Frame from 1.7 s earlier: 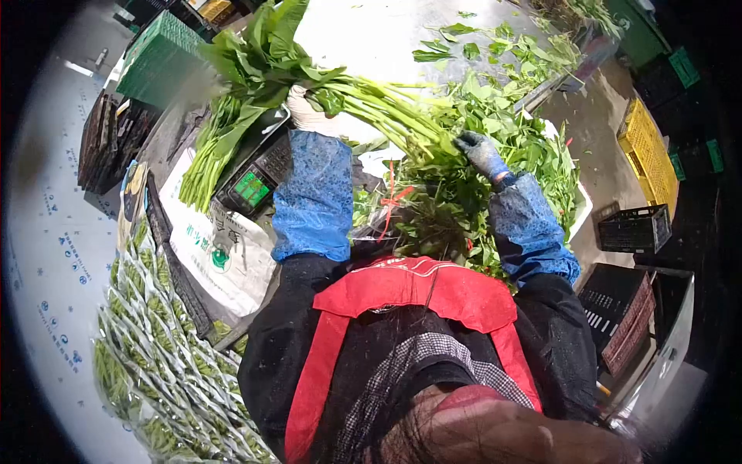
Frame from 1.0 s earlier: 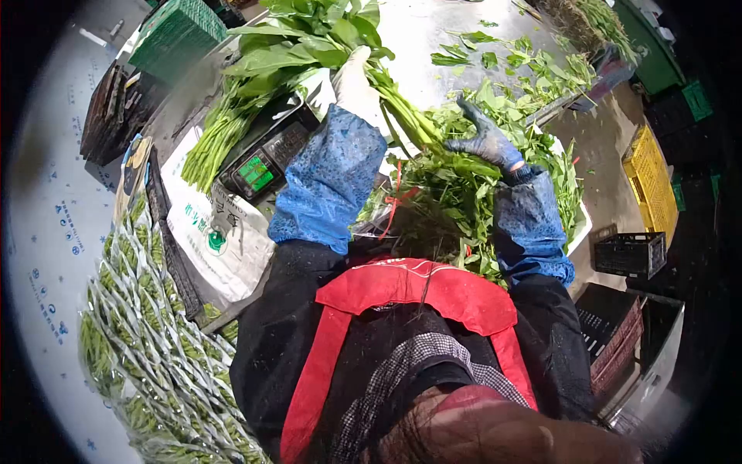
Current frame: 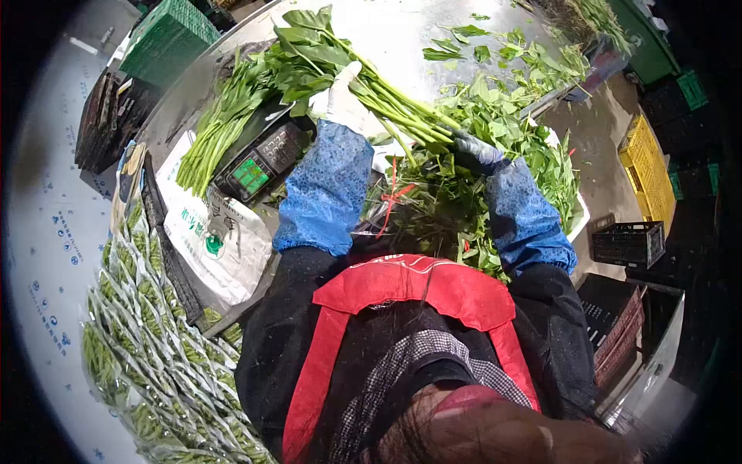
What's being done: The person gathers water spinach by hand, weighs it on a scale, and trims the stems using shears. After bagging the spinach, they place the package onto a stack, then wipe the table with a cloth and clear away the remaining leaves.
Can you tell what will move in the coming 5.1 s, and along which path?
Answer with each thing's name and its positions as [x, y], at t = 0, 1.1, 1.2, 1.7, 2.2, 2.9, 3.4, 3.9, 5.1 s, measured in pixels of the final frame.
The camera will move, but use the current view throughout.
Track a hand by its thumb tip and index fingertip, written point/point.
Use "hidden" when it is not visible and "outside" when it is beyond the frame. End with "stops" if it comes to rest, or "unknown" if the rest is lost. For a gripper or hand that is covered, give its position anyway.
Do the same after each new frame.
small bunch of water spinach: [357, 79] [312, 84] [327, 82] [326, 124] [292, 155] [365, 124] [361, 67] [333, 89] [333, 89]
large bunch of water spinach: [232, 116] [232, 116] [232, 116] [232, 116] [232, 116] [232, 116] [235, 110] [238, 113] [198, 241]
left hand: [358, 63]/[373, 63] [317, 73]/[323, 72] [339, 77]/[349, 79] [305, 152]/[311, 139] [287, 191]/[293, 179] [228, 166]/[228, 156] [202, 138]/[175, 119] [212, 135]/[197, 123] [191, 266]/[185, 263]
right hand: [452, 141]/[430, 125] [454, 140]/[459, 100] [427, 152]/[427, 96] [326, 172]/[328, 160] [292, 198]/[295, 183] [339, 162]/[343, 152] [353, 99]/[361, 91] [242, 142]/[252, 120] [246, 197]/[248, 188]

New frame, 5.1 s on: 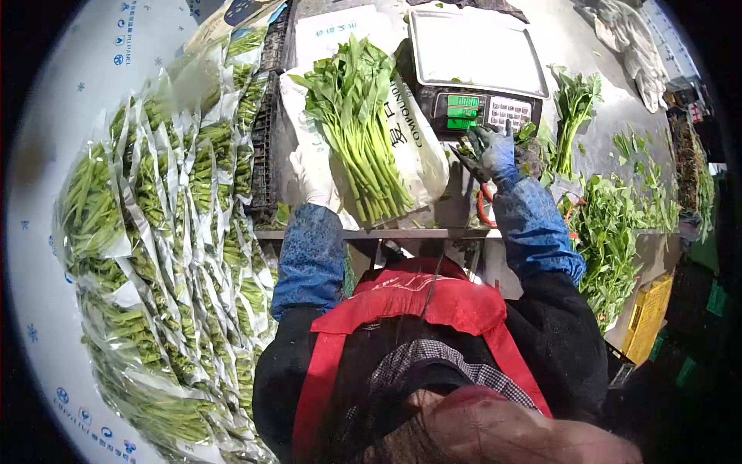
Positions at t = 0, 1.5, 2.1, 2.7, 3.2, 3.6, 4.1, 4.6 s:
large bunch of water spinach: [357, 130] [350, 139] [393, 202] [362, 202] [400, 181] [378, 147] [361, 131] [314, 93]
white printed fertilizer sack: [388, 145] [392, 120] [431, 244] [407, 231] [420, 222] [420, 196] [393, 147] [344, 168]
clear plastic bag: hidden [339, 145] [348, 138] [338, 133] [337, 126] [339, 137] [359, 147] [336, 206]
left hand: [329, 153]/[312, 141] [291, 158]/[289, 144] [347, 167]/[344, 162] [345, 153]/[345, 153] [365, 143]/[366, 141] [421, 194]/[420, 191] [416, 214]/[375, 184] [176, 168]/[198, 145]
right hand: [469, 137]/[472, 129] [408, 125]/[374, 102] [462, 267]/[451, 235] [439, 258]/[425, 234] [444, 243]/[438, 217] [443, 222]/[445, 180] [421, 155]/[434, 127] [434, 36]/[415, 4]

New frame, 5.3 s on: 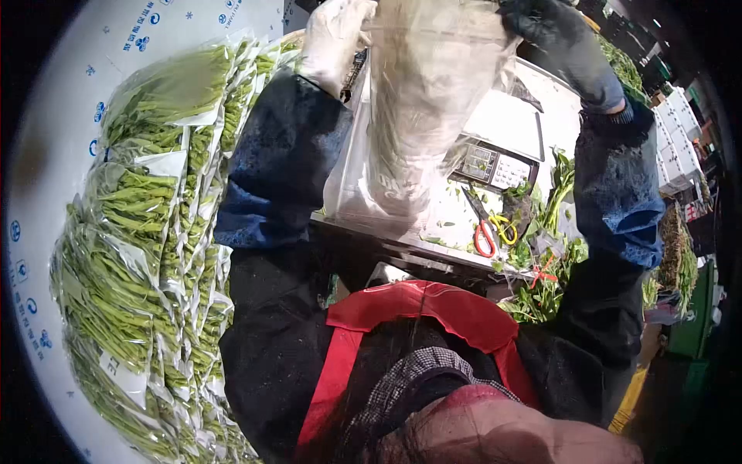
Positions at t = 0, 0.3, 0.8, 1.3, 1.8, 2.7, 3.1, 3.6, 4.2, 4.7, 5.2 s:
large bunch of water spinach: [432, 85] [433, 94] [436, 113] [468, 135] [480, 148] [374, 63] [377, 178] [375, 192] [232, 120] [141, 132] hidden
white printed fertilizer sack: [427, 99] [453, 70] [511, 20] [434, 166] [434, 166] [434, 166] [434, 166] [434, 166] [434, 166] [422, 161] [418, 154]
clear plastic bag: [420, 122] [413, 128] [440, 113] [473, 124] [483, 142] [375, 75] [376, 179] [373, 195] [242, 154] [144, 135] hidden
left hand: [384, 16]/[383, 7] [389, 27]/[397, 25] [393, 25]/[424, 16] [474, 46]/[455, 44] [483, 45]/[467, 46] outside/[312, 3] [343, 210]/[357, 220] [368, 248]/[370, 252] [210, 124]/[202, 104] [120, 122]/[116, 118] [364, 126]/[365, 95]
right hand: [546, 19]/[532, 3] [554, 19]/[537, 4] [541, 61]/[525, 51] [509, 46]/[496, 42] [618, 105]/[613, 99] [501, 36]/[493, 27] [452, 186]/[446, 187] [421, 226]/[420, 215] [365, 47]/[331, 37] [472, 149]/[490, 127] [472, 149]/[471, 142]

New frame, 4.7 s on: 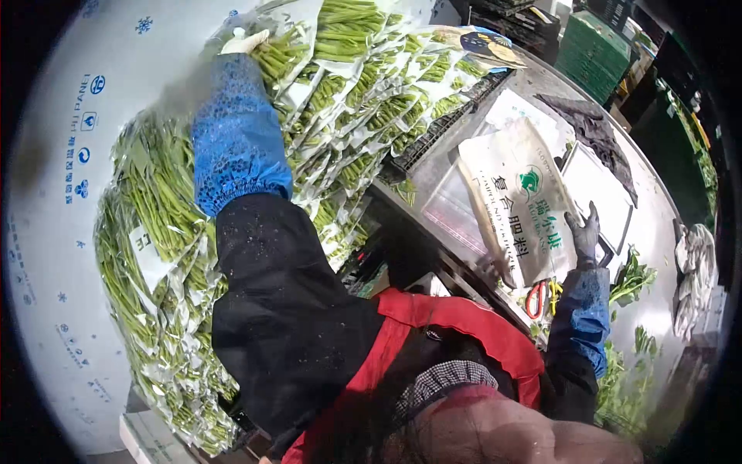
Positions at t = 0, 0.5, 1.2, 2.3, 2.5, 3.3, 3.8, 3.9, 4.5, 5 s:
small bunch of water spinach: [627, 282] [627, 282] [636, 281] [632, 234] [614, 180] [587, 178] stops
white printed fertilizer sack: [522, 203] [520, 196] [496, 183] [486, 184] stops
shears with red and yellow handles: [541, 296] [541, 296] [541, 296] [541, 296] [541, 296] [541, 296] [544, 291] [544, 294] [497, 261] [507, 246]
dark wiping cloth: [577, 293] [577, 293] [577, 293] [577, 293] [577, 293] [588, 318] [583, 330] [591, 334] [557, 225] [557, 265]
left hand: [255, 33]/[250, 29] [493, 149]/[506, 121] [487, 207]/[494, 189] [642, 255]/[644, 245] [634, 208]/[638, 201] [601, 227]/[609, 207] [547, 295]/[540, 298] [546, 295]/[539, 298] [497, 259]/[492, 264] [506, 242]/[503, 246]
right hand: [568, 215]/[592, 203] [569, 215]/[570, 208] [606, 300]/[609, 309] [617, 317]/[615, 312] [590, 307]/[598, 307] [601, 331]/[622, 336] [597, 323]/[607, 324] [605, 326]/[613, 326] [564, 236]/[563, 218] [552, 275]/[565, 258]

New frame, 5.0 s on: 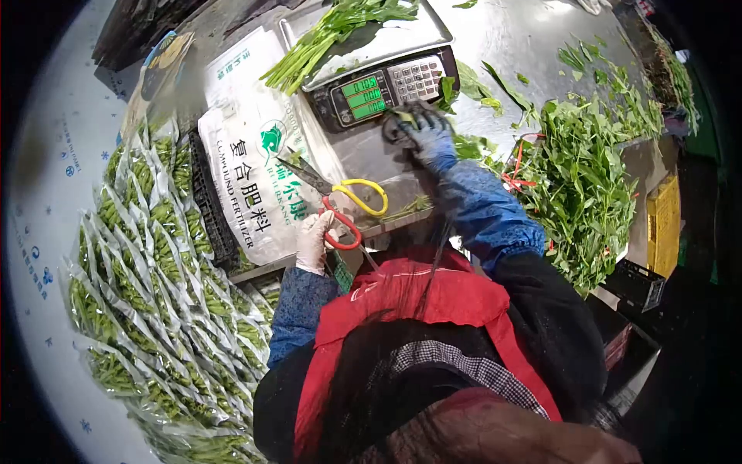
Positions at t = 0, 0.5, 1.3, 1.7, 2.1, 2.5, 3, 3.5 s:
shears with red and yellow handles: [339, 201] [330, 173] [418, 166] [414, 160] [414, 159] [422, 159] [408, 148] [408, 148]
dark wiping cloth: [408, 125] [400, 185] [597, 173] [593, 185] [498, 71] [590, 108] [453, 22] [608, 93]
loose spinach leaf scraps: [612, 93] [612, 93] [612, 93] [612, 93] [612, 93] [629, 98] [630, 85] [641, 94]
left hand: [328, 213]/[330, 220] [321, 191]/[330, 198] [431, 178]/[431, 187] [429, 174]/[429, 182] [432, 175]/[431, 182] [458, 155]/[448, 157] [516, 149]/[501, 108] [521, 150]/[507, 100]
right hand: [413, 148]/[402, 120] [405, 191]/[393, 171] [595, 185]/[602, 169] [589, 200]/[596, 187] [511, 95]/[506, 70] [584, 111]/[590, 103] [468, 33]/[461, 23] [613, 95]/[614, 92]

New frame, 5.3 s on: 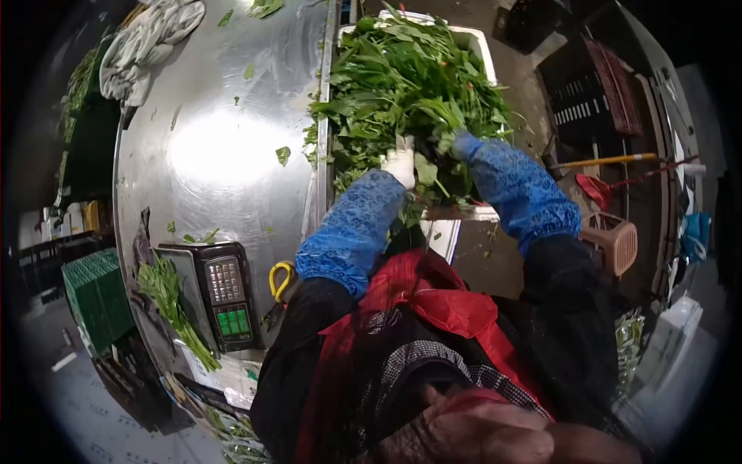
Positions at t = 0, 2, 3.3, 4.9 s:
dark wiping cloth: [446, 145] outside [280, 1] [297, 5]
loose spinach leaf scraps: [264, 7] [264, 7] [302, 82] [294, 84]
left hand: [415, 174]/[407, 136] [439, 132]/[426, 122] [351, 23]/[315, 16] [294, 15]/[274, 34]
right hand: [447, 151]/[430, 134] outside outside [304, 6]/[291, 5]

